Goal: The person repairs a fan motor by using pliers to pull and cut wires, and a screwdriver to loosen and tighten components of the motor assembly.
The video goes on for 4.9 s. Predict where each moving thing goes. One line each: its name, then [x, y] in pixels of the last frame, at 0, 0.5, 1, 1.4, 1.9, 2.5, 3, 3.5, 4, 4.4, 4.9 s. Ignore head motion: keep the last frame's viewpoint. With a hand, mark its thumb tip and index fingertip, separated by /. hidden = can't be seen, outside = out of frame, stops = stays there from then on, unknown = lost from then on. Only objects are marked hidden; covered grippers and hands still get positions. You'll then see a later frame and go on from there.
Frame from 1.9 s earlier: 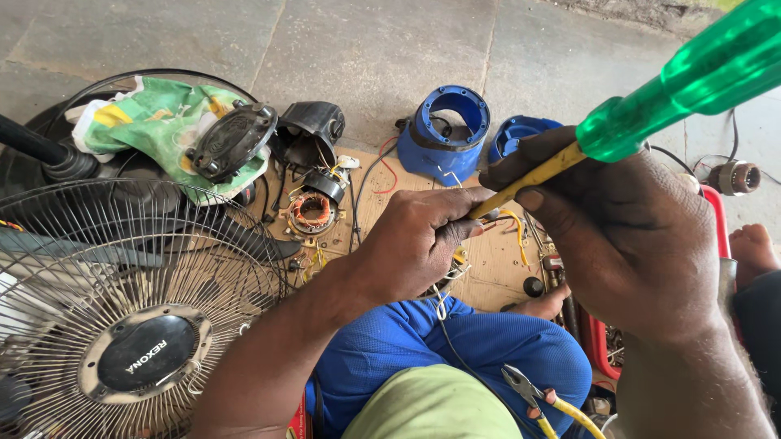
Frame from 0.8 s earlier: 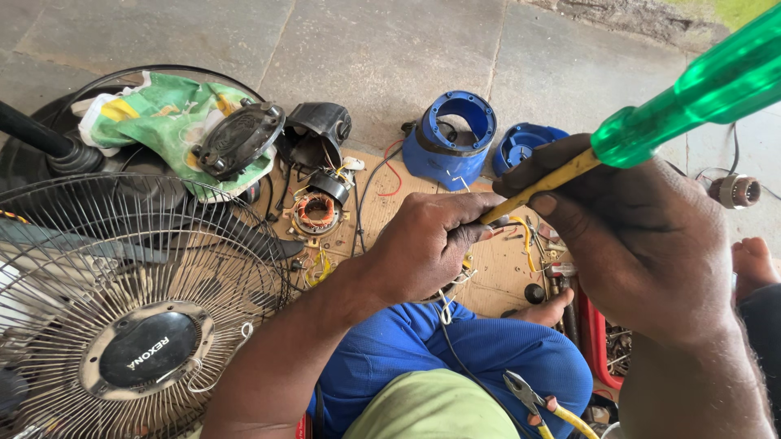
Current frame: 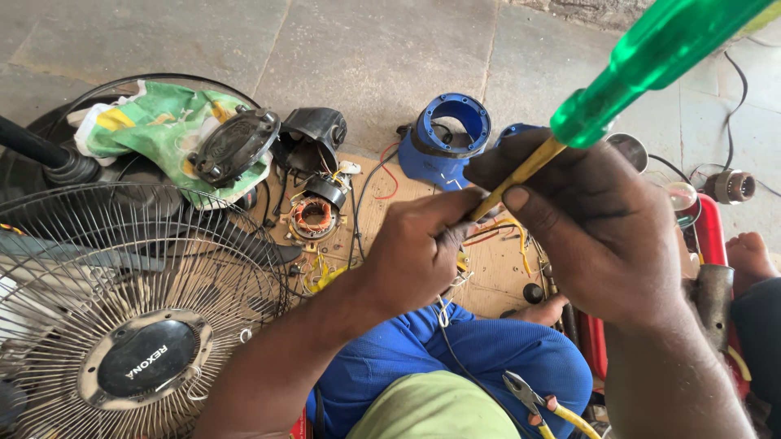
green-handled screwdriver with yellow shaft: [571, 127] [560, 133] [557, 150] [686, 129] [609, 217] [518, 273] stops
small metal screw: hidden hidden hidden [428, 225] [409, 211] [418, 213] [419, 217] [437, 199] stops
left hand: [474, 227]/[485, 202] [443, 253]/[444, 218] [442, 251]/[441, 227] [430, 244]/[429, 226] [412, 225]/[402, 208] [420, 223]/[413, 208] [422, 228]/[414, 212] [441, 210]/[433, 199] [440, 202]/[431, 191] stops
right hand: [511, 206]/[515, 153] [491, 214]/[495, 168] [495, 212]/[508, 167] [607, 175]/[620, 145] [613, 264]/[628, 253] [505, 260]/[506, 252] [501, 249]/[501, 251] [618, 205]/[615, 210] [462, 243]/[456, 231] stops

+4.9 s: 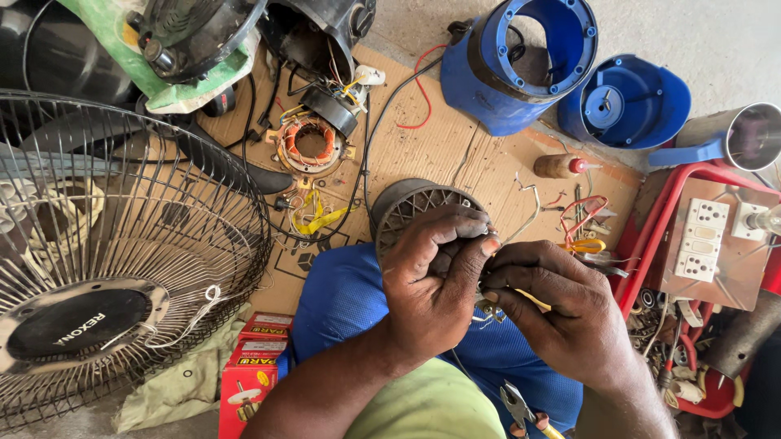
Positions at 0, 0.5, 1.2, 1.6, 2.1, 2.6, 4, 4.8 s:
green-handled screwdriver with yellow shaft: [548, 299] [548, 299] [583, 300] outside outside hidden hidden hidden
metal motor assembly with wires: [483, 300] [483, 300] [464, 291] [455, 299] stops
left hand: [488, 242]/[481, 228] [481, 247]/[471, 230] [459, 302]/[477, 289] [458, 293]/[480, 287] [453, 294]/[476, 287] [467, 303]/[488, 282] stops
right hand: [492, 297]/[490, 282] [603, 273]/[614, 246] [571, 278]/[576, 259] [762, 312]/[768, 278] outside outside outside outside

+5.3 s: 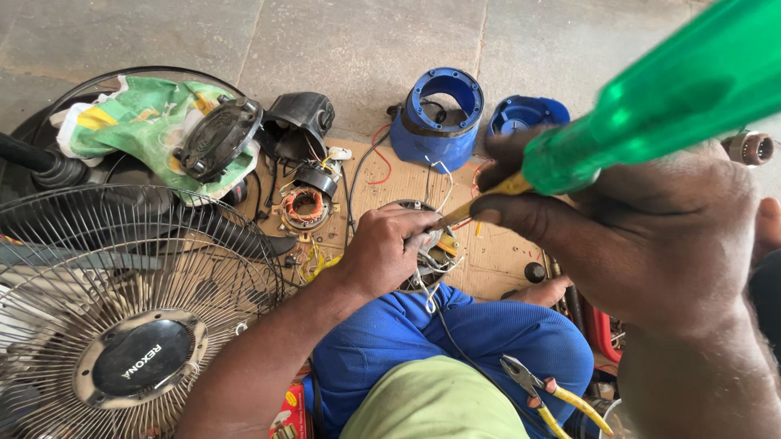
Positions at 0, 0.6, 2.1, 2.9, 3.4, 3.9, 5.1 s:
green-handled screwdriver with yellow shaft: [549, 165] [578, 121] [542, 130] [532, 141] [527, 153] stops
left hand: [428, 237]/[442, 217] [429, 239]/[437, 214] [429, 240]/[433, 222] [429, 239]/[432, 219] [427, 244]/[431, 213] [420, 240]/[433, 203] [424, 242]/[431, 194]
right hand: [486, 203]/[506, 152] [513, 184]/[530, 132] [500, 191]/[510, 145] [477, 194]/[495, 157] [466, 203]/[487, 170] [467, 202]/[486, 164] [461, 204]/[480, 174]

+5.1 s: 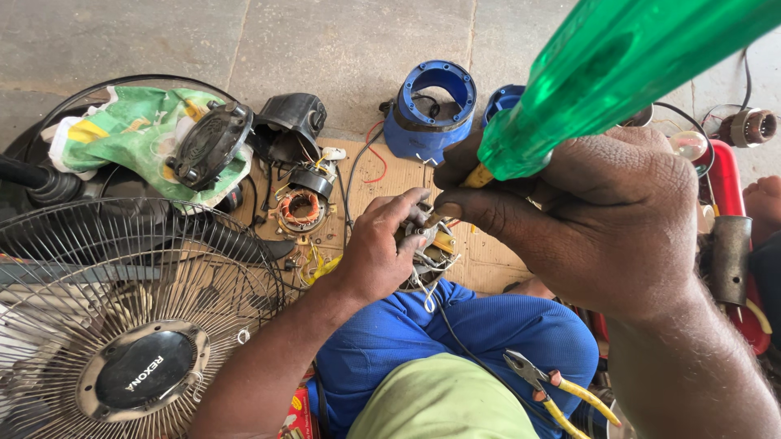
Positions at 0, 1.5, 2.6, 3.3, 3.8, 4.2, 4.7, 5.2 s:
green-handled screwdriver with yellow shaft: [506, 151] [746, 229] [673, 318] stops
yellow-handled pliers: [547, 387] [547, 387] [547, 387] [534, 385] [615, 363] [529, 317] [515, 313] [499, 314]
metal motor assembly with wires: [430, 246] [382, 237] [382, 233] [373, 225] [352, 200] [365, 211] [365, 219] [394, 220]
left hand: [423, 240]/[426, 190] [334, 246]/[328, 198] [410, 261]/[374, 204] [403, 251]/[373, 204] [343, 199]/[350, 181] [350, 202]/[358, 189] [336, 207]/[361, 193] [381, 212]/[385, 205]
right hand: [451, 203]/[469, 171] [746, 215]/[717, 210] [577, 402]/[573, 397] [530, 411]/[528, 407] [572, 415]/[536, 378] [500, 363]/[494, 348] [485, 362]/[481, 348] [491, 363]/[503, 362]

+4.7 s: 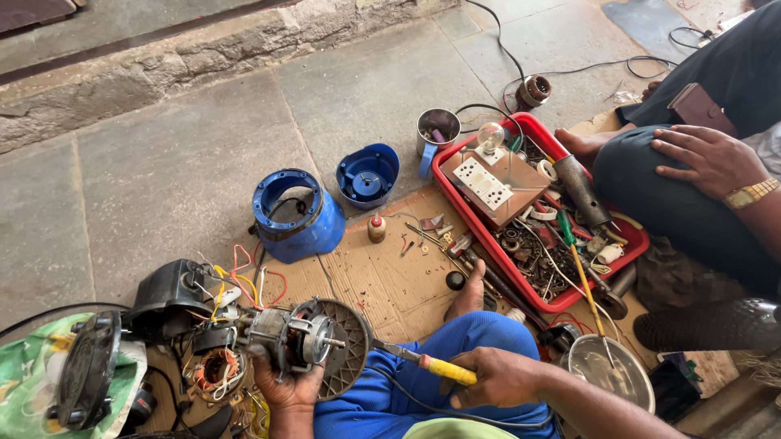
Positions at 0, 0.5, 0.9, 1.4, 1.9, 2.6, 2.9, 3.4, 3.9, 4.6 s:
yellow-handled pliers: [430, 362] [440, 360] [434, 352] [421, 331] [434, 342] [445, 356] [442, 343] [435, 354] [408, 370] [421, 343]
metal motor assembly with wires: [290, 338] [318, 321] [315, 315] [318, 305] [318, 305] [313, 306] [316, 303] [315, 311] [309, 319] [315, 312]
left hand: [252, 348]/[274, 317] [299, 324]/[302, 313] [298, 317]/[306, 304] [311, 301]/[310, 291] [311, 301]/[309, 290] [305, 301]/[303, 289] [311, 298]/[309, 287] [301, 313]/[315, 297] [286, 324]/[300, 309] [302, 316]/[305, 302]
right hand: [453, 408]/[448, 394] [468, 398]/[481, 388] [469, 386]/[460, 361] [464, 363]/[437, 329] [489, 374]/[467, 367] [499, 386]/[491, 386] [478, 380]/[464, 359] [474, 383]/[456, 374] [465, 383]/[443, 393] [479, 367]/[453, 353]

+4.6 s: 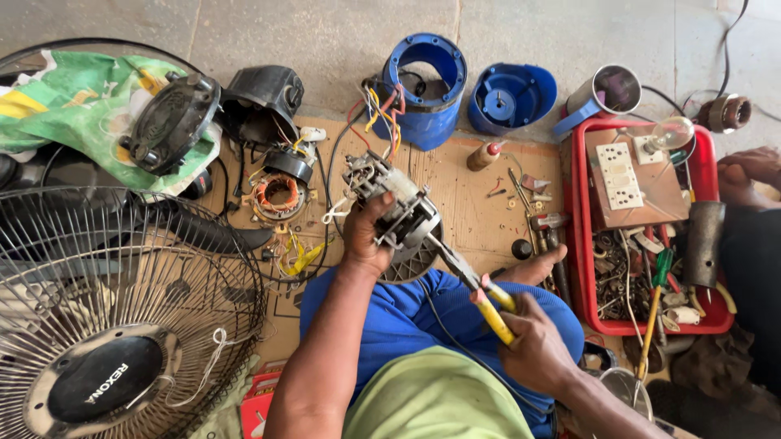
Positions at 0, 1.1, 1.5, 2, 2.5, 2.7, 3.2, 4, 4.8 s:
yellow-handled pliers: [481, 289] [485, 292] [483, 293] [510, 297] [572, 276] [530, 263] [472, 243] [476, 237] [476, 236]
metal motor assembly with wires: [393, 201] [393, 199] [395, 201] [390, 199] [415, 196] [418, 223] [428, 222] [426, 209] [426, 210]
left hand: [387, 199]/[388, 187] [393, 199]/[395, 185] [392, 200]/[396, 189] [382, 199]/[393, 191] [422, 236]/[394, 155] [410, 248]/[397, 196] [419, 260]/[404, 202] [415, 253]/[401, 193] [414, 253]/[401, 196]
right hand: [507, 338]/[492, 313] [520, 350]/[502, 347] [518, 349]/[502, 345] [534, 354]/[522, 341] [552, 340]/[544, 325] [514, 308]/[514, 296] [463, 282]/[464, 257] [463, 277]/[464, 252] [467, 276]/[467, 248]

